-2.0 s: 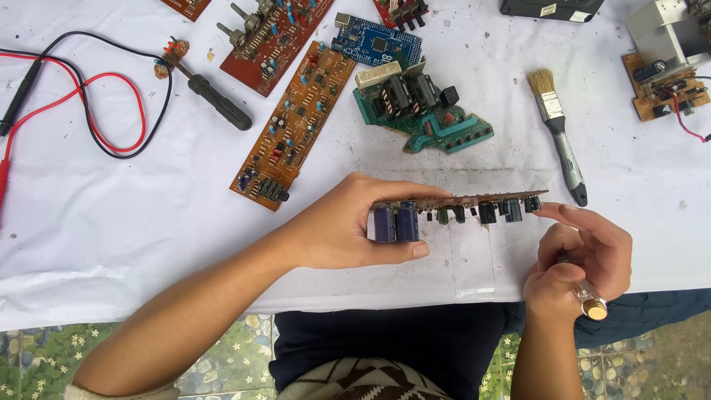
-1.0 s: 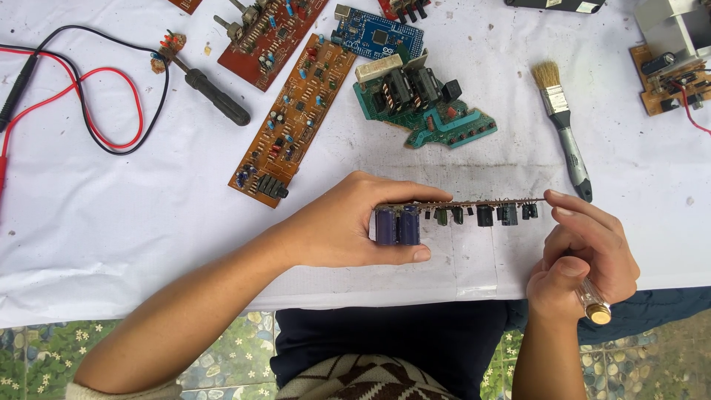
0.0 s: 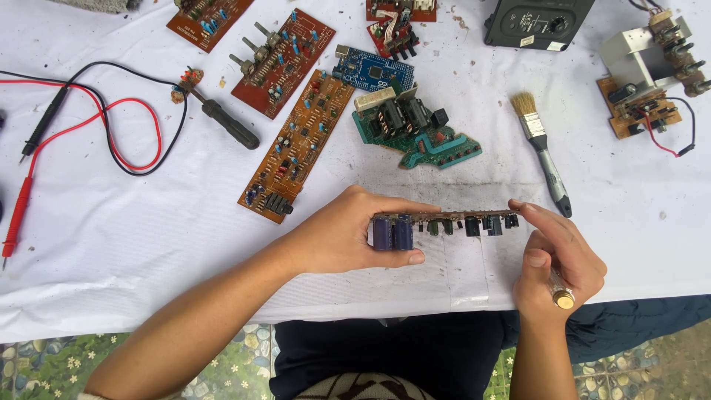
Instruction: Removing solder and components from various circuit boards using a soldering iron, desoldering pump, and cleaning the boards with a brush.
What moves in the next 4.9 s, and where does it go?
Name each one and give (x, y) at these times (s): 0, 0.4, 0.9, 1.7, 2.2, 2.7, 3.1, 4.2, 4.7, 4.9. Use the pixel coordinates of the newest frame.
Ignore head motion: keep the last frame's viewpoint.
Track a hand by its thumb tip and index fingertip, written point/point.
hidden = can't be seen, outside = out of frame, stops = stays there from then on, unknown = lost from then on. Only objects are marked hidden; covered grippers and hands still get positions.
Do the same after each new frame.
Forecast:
clear-handled tester screwdriver with brass cap: (558, 286) (557, 287) (558, 286) (559, 288) (560, 289) (563, 292) (558, 289) (555, 289) (555, 290) (587, 284)
left hand: (422, 260)/(443, 215) (422, 265)/(436, 211) (424, 264)/(439, 209) (264, 163)/(400, 123) (367, 162)/(379, 161) (407, 250)/(392, 234) (429, 255)/(427, 220) (399, 265)/(402, 208) (386, 254)/(363, 218) (391, 261)/(370, 223)
right hand: (538, 253)/(527, 211) (539, 253)/(524, 212) (536, 252)/(523, 213) (540, 255)/(525, 213) (541, 254)/(525, 216) (546, 251)/(528, 215) (539, 248)/(527, 215) (536, 245)/(529, 210) (541, 247)/(530, 210) (586, 259)/(565, 240)

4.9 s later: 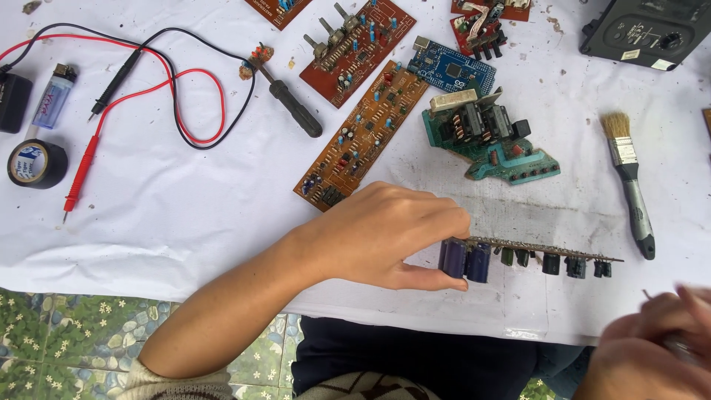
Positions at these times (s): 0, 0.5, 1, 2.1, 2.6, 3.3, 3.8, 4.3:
green-backed circuit board with two large purple capacitors: (531, 253) (515, 250) (496, 243) (487, 240) (487, 241) (489, 242) (484, 250) (480, 251)
clear-handled tester screwdriver with brass cap: (678, 344) (625, 240) (577, 242) (564, 215) (551, 211) (552, 266) (534, 211) (520, 188)
left hand: (465, 284)/(445, 238) (477, 286)/(467, 236) (476, 292)/(444, 246) (475, 290)/(447, 244) (477, 293)/(445, 246) (478, 292)/(447, 251) (478, 299)/(449, 253) (476, 298)/(444, 254)
right hand: (680, 316)/(658, 290) (705, 265)/(617, 236) (621, 262)/(594, 254) (628, 183)/(597, 195) (602, 169)/(580, 201) (575, 273)/(575, 279) (600, 172)/(551, 201) (588, 132)/(524, 188)

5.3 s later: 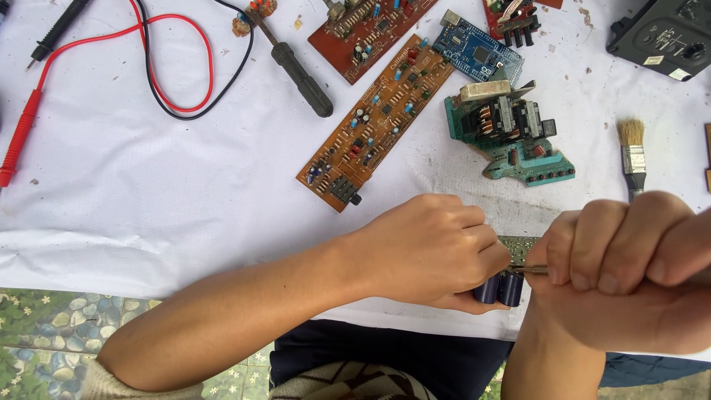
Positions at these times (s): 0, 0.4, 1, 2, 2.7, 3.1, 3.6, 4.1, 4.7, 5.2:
green-backed circuit board with two large purple capacitors: (524, 253) (526, 250) (534, 249) (519, 253) (531, 250) (522, 252) (518, 257) (554, 255) (564, 253) (553, 258)
clear-handled tester screwdriver with brass cap: (622, 276) (610, 285) (618, 278) (615, 294) (618, 283) (625, 288) (649, 248) (693, 239) (697, 295) (646, 212)
left hand: (506, 311)/(472, 261) (510, 308)/(470, 262) (509, 313)/(471, 264) (505, 304)/(474, 260) (506, 313)/(471, 264) (507, 312)/(470, 264) (507, 311)/(474, 262) (529, 274)/(520, 275) (540, 290)/(495, 284) (545, 311)/(500, 285)
right hand: outside/(655, 277) outside/(652, 301) outside/(658, 292) outside/(642, 306) outside/(665, 307) outside/(644, 302) outside/(639, 250) outside outside (705, 153)/(635, 208)

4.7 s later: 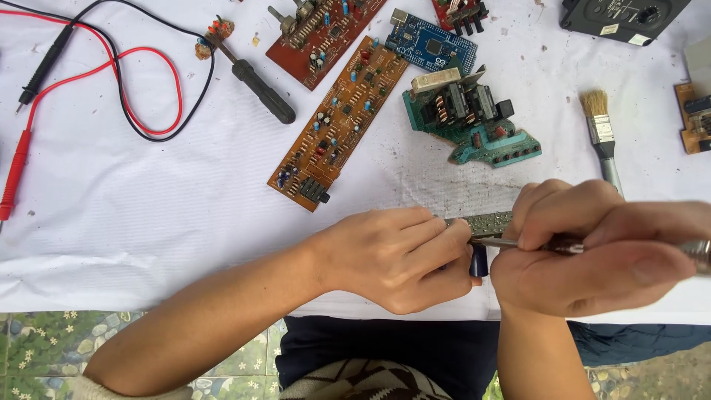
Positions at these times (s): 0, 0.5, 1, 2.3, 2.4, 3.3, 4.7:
green-backed circuit board with two large purple capacitors: (495, 226) (488, 232) (490, 232) (489, 233) (491, 231) (499, 223) (524, 230)
clear-handled tester screwdriver with brass cap: (578, 247) (547, 177) (540, 188) (540, 205) (558, 219) (596, 244) (480, 279)
left hand: (476, 264)/(439, 263) (487, 283)/(444, 263) (489, 289)/(458, 247) (470, 285)/(451, 252) (473, 281)/(452, 252) (480, 279)/(442, 243) (475, 274)/(454, 248)
right hand: (651, 258)/(603, 226) (578, 116)/(542, 175) (583, 118)/(542, 170) (594, 140)/(536, 181) (632, 171)/(589, 187) (629, 192)/(609, 207) (486, 263)/(506, 271)

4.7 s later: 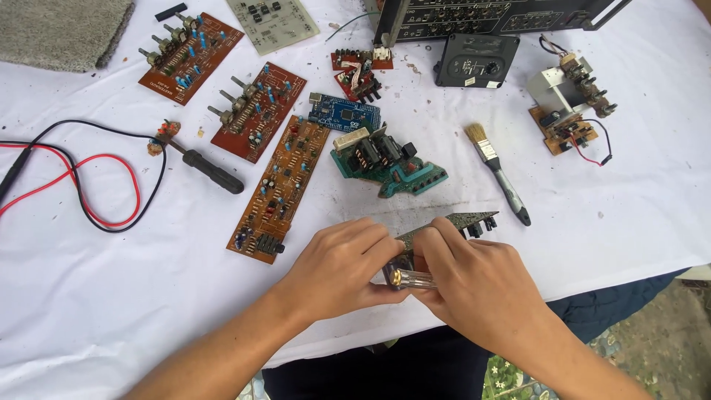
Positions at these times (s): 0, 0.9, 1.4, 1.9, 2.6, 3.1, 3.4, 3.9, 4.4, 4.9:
green-backed circuit board with two large purple capacitors: (438, 231) (437, 232) (449, 237) (453, 242) (445, 240) (443, 238) (438, 238) (432, 234) (434, 229) (434, 226)
clear-handled tester screwdriver with brass cap: (420, 280) (460, 266) (413, 273) (392, 264) (393, 259) (410, 269) (442, 282) (460, 291) (453, 290) (518, 300)
left hand: (414, 276)/(391, 258) (424, 275)/(390, 258) (418, 277)/(407, 256) (409, 287)/(389, 256) (408, 281)/(391, 263) (414, 294)/(387, 259) (412, 286)/(389, 264) (417, 277)/(385, 260) stops
right hand: (422, 266)/(436, 267) (415, 264)/(426, 259) (420, 263)/(433, 279) (421, 267)/(422, 281) (409, 285)/(423, 274) (423, 279)/(426, 265) (437, 277)/(431, 266) (417, 265)/(423, 266) (429, 262)/(436, 266) (496, 264)/(493, 313)

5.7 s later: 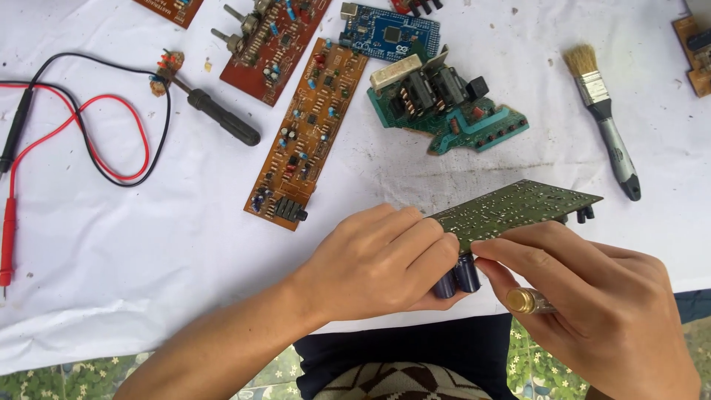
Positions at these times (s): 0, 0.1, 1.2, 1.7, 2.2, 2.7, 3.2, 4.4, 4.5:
green-backed circuit board with two large purple capacitors: (505, 213) (505, 214) (502, 220) (497, 216) (492, 215) (497, 221) (499, 220) (477, 237) (478, 238)
clear-handled tester screwdriver with brass cap: (544, 302) (546, 300) (536, 274) (544, 270) (526, 276) (539, 286) (514, 298) (542, 329) (541, 330)
left hand: (475, 273)/(433, 255) (470, 270)/(430, 257) (471, 275)/(423, 263) (471, 285)/(424, 255) (468, 283)/(421, 253) (470, 287)/(425, 251) (471, 276)/(423, 259) (461, 288)/(442, 296) (462, 303)/(447, 294)
right hand: (486, 281)/(480, 251) (486, 276)/(479, 250) (486, 261)/(486, 257) (486, 257)/(478, 246) (500, 254)/(490, 253) (541, 251)/(477, 240) (488, 255)/(495, 255) (478, 294)/(487, 315) (478, 294)/(485, 315)

